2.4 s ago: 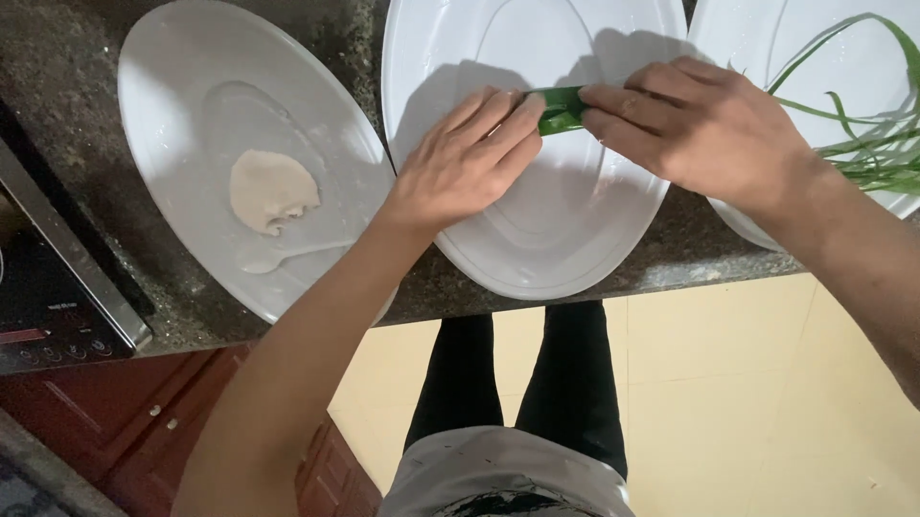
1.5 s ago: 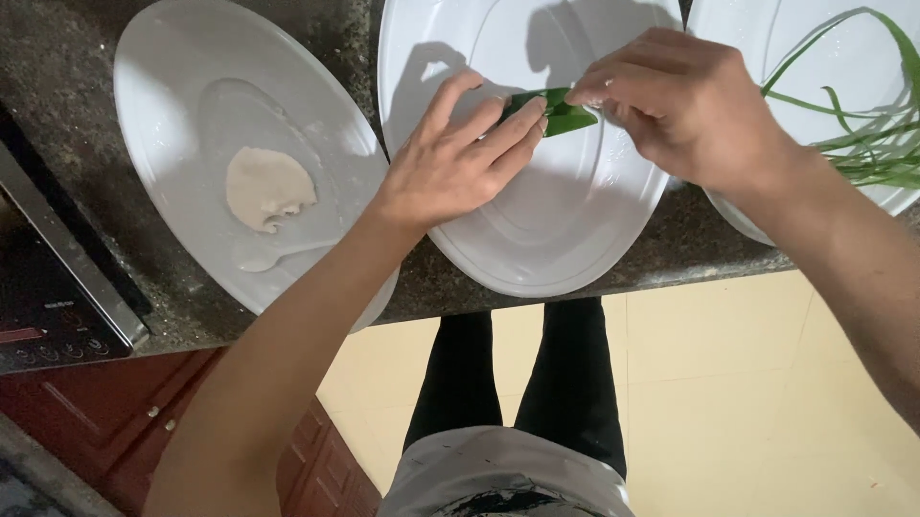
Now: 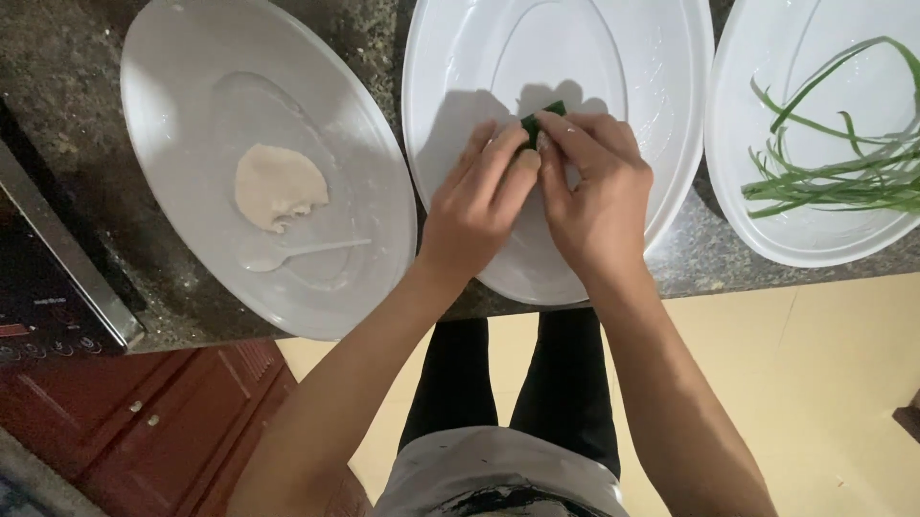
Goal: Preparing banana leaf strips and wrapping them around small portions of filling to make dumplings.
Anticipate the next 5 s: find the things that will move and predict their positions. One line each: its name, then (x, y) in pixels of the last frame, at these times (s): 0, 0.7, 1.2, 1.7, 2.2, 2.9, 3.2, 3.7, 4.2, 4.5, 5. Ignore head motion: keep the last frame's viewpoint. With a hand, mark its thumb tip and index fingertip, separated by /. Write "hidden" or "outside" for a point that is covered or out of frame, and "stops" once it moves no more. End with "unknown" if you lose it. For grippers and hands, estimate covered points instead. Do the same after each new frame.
folded banana leaf dumpling: (539, 126) (538, 130) (552, 170) (574, 177) (611, 180) (602, 199) (625, 216) (651, 247) (619, 154) (585, 132) (612, 169)
thin banana leaf strip: (885, 40) (885, 40) (885, 40) (885, 40) (885, 40) (885, 40) (885, 40) (783, 67) (609, 231) (581, 200) (607, 211)
left hand: (532, 154)/(535, 144) (523, 149)/(530, 145) (533, 150)/(538, 135) (564, 145)/(561, 130) (601, 189)/(605, 157) (592, 210)/(576, 195) (612, 227)/(601, 204) (643, 257)/(637, 240) (610, 171)/(597, 144) (576, 147)/(569, 135) (597, 188)/(579, 156)
right hand: (553, 133)/(541, 111) (578, 165)/(564, 117) (575, 155)/(575, 132) (588, 168)/(590, 142) (631, 172)/(629, 147) (846, 131)/(866, 95) (851, 133)/(854, 129) (838, 82)/(847, 62) (651, 116)/(642, 121) (596, 147)/(575, 137) (620, 192)/(600, 183)

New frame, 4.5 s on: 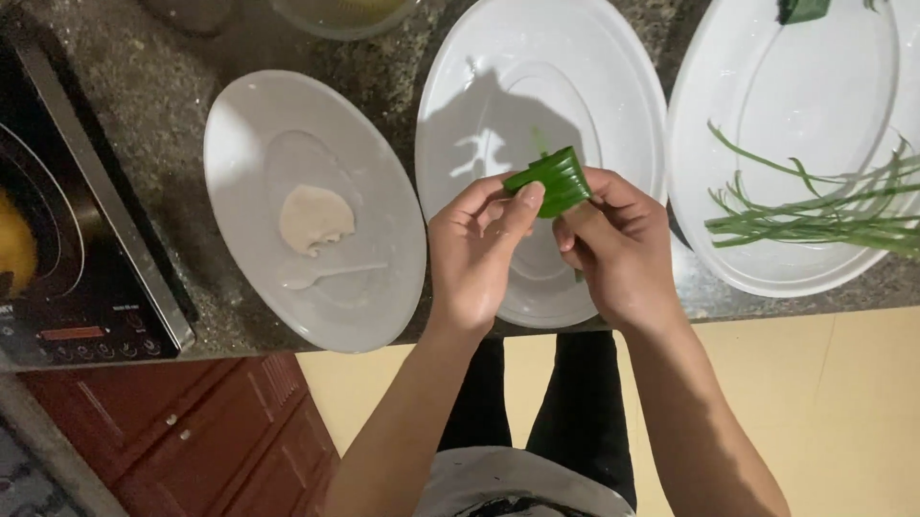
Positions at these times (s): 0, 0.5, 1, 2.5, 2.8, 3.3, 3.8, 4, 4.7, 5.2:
folded banana leaf dumpling: (549, 182) (558, 210) (511, 422) hidden hidden (392, 379) (540, 209) (532, 202) (519, 221) (510, 223)
thin banana leaf strip: (566, 237) (581, 249) (561, 297) (556, 359) (495, 284) (522, 282) (549, 199) (539, 197) (526, 202) (517, 209)
left hand: (540, 193)/(540, 184) (543, 223)/(537, 200) (491, 463)/(491, 347) unknown
right hand: (563, 193)/(548, 185) (568, 227)/(556, 221) (557, 512)/(520, 466) unknown

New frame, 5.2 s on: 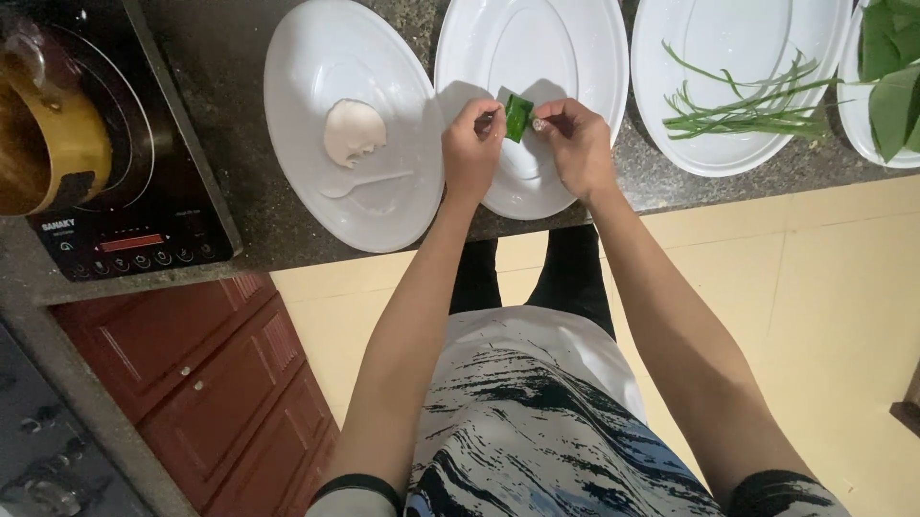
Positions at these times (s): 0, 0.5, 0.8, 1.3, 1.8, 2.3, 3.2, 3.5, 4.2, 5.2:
folded banana leaf dumpling: (517, 118) (530, 115) (526, 118) (531, 120) (529, 120) (536, 121) (535, 122) (535, 122) (544, 123) (542, 129)
thin banana leaf strip: (519, 119) (524, 118) (515, 111) (505, 102) (505, 107) (533, 124) (538, 119) (536, 121) (553, 117) (540, 120)
left hand: (499, 115)/(503, 110) (519, 117)/(520, 114) (502, 110)/(504, 106) (467, 89)/(467, 93) (470, 97)/(472, 96) (516, 135)/(519, 138) (542, 107)/(545, 114) (527, 106)/(542, 83) (529, 123)/(534, 84) (526, 127)/(537, 82)
right hand: (540, 122)/(536, 117) (536, 127)/(545, 105) (534, 124)/(539, 106) (539, 128)/(540, 113) (541, 126)/(541, 115) (543, 123)/(556, 116) (545, 135)/(537, 113) (543, 122)/(541, 114) (565, 125)/(560, 115) (563, 121)/(559, 128)

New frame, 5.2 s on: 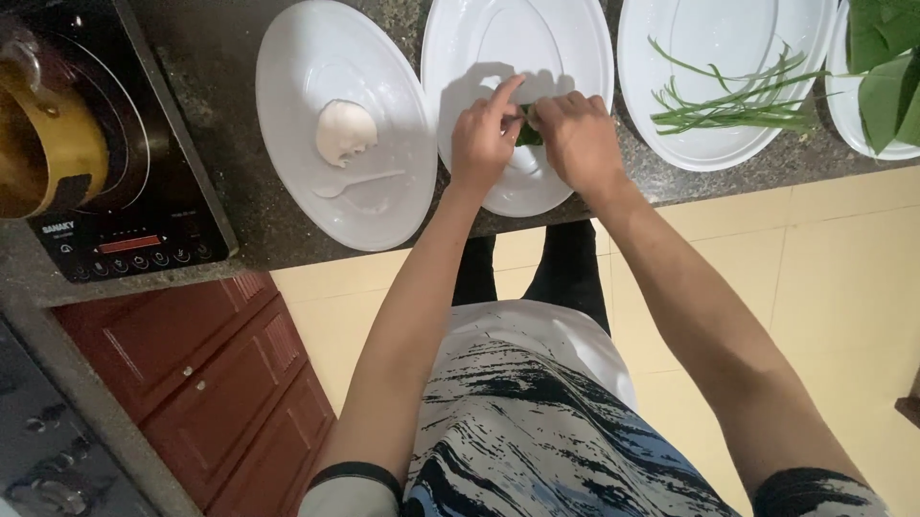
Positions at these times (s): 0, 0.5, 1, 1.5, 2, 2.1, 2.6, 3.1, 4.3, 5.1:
folded banana leaf dumpling: (528, 125) (524, 123) (524, 120) (526, 123) (526, 119) (525, 120) (522, 118) (516, 107) stops
left hand: (513, 123)/(521, 78) (515, 122)/(519, 81) (513, 119)/(520, 96) (510, 124)/(523, 93) (514, 118)/(524, 94) (514, 117)/(525, 95) (508, 110)/(518, 105) (514, 124)/(509, 126) (497, 99)/(490, 103) (504, 106)/(506, 106)
right hand: (547, 117)/(544, 123) (537, 115)/(532, 107) (537, 117)/(527, 111) (539, 114)/(527, 112) (537, 117)/(530, 111) (537, 117)/(531, 113) (544, 113)/(531, 114) (540, 111)/(530, 114) (548, 113)/(534, 101) (531, 124)/(516, 103)

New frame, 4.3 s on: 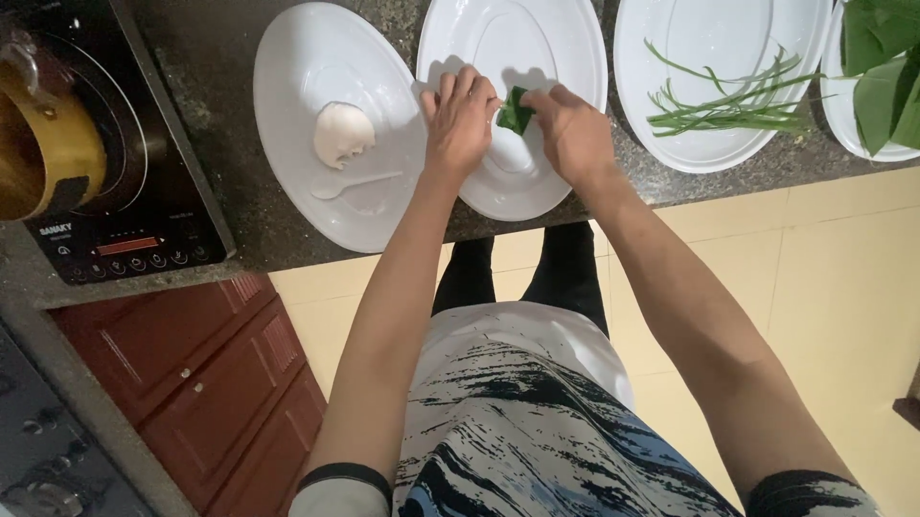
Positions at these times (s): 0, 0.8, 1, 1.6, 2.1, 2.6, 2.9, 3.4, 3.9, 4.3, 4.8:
folded banana leaf dumpling: (516, 111) (519, 108) (517, 110) (523, 120) (511, 118) (508, 121) (505, 122) (500, 117) (500, 122) (509, 123) (508, 115)
left hand: (496, 102)/(488, 106) (502, 109)/(505, 109) (511, 107)/(506, 115) (520, 125)/(521, 133) (508, 117)/(507, 119) (498, 109)/(521, 47) (489, 109)/(520, 42) (502, 121)/(495, 44) (498, 117)/(482, 38) (500, 119)/(492, 47) (498, 112)/(502, 117)
right hand: (546, 116)/(532, 104) (529, 126)/(514, 106) (535, 124)/(517, 108) (541, 114)/(532, 107) (539, 118)/(532, 91) (512, 115)/(509, 120) (529, 112)/(506, 117) (517, 108)/(514, 96) (513, 122)/(497, 109) (516, 117)/(520, 123) (519, 111)/(521, 119)

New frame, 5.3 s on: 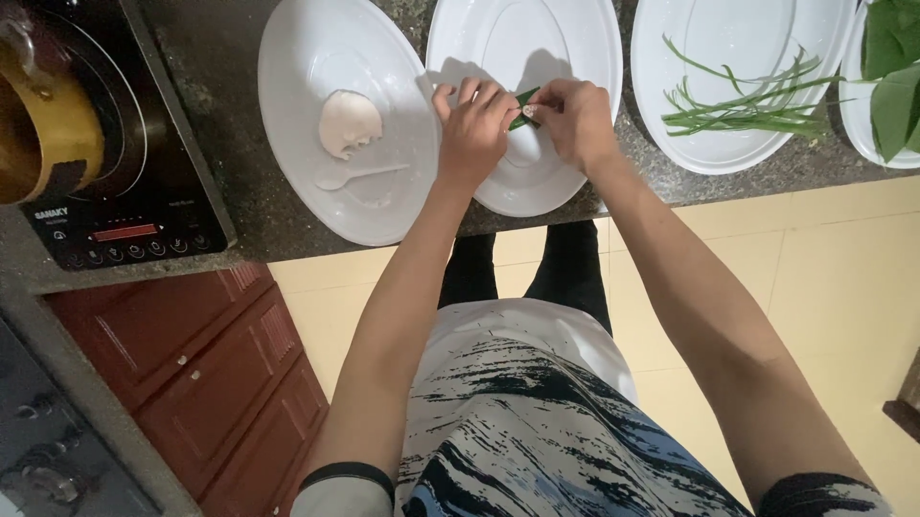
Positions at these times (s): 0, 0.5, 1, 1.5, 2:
left hand: (507, 104)/(508, 116) (488, 98)/(493, 107) (487, 98)/(490, 107) (532, 117)/(517, 87) (517, 112)/(524, 81)
right hand: (533, 109)/(532, 110) (547, 112)/(551, 113) (551, 113)/(553, 114) (563, 122)/(563, 94) (556, 132)/(562, 110)

